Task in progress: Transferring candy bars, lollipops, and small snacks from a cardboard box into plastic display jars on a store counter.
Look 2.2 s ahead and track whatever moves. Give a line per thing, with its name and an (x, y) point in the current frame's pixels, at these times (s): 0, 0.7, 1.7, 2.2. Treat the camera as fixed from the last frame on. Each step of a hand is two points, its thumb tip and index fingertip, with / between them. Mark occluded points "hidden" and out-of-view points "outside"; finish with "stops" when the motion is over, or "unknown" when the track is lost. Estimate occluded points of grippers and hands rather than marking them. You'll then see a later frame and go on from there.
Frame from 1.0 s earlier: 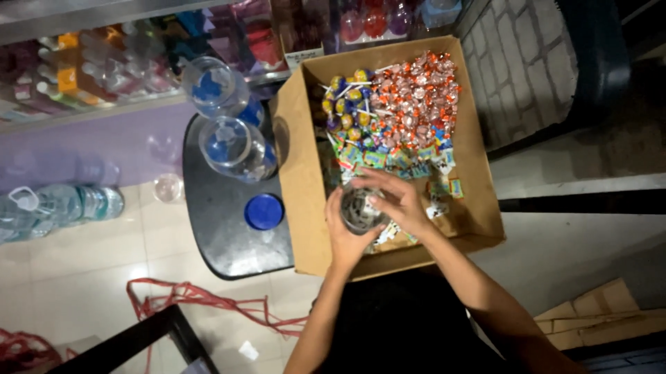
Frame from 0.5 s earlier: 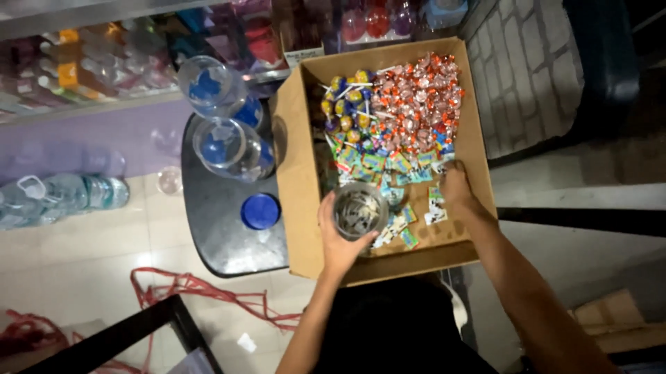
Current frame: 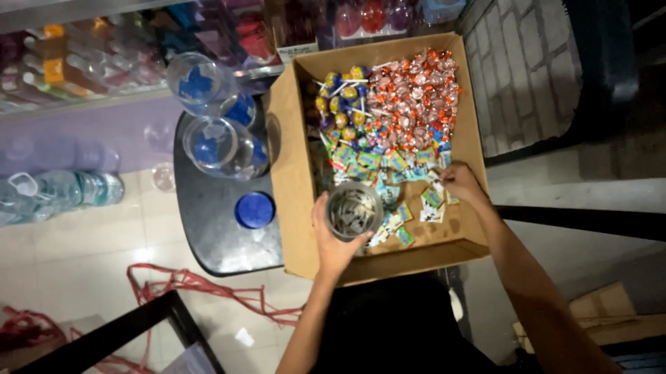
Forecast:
black-and-white candy packets: (437, 176) (432, 199) (359, 206) (349, 217)
right hand: (442, 182)/(441, 180) (424, 215)/(427, 186) (365, 209)/(368, 196) (367, 216)/(365, 193)

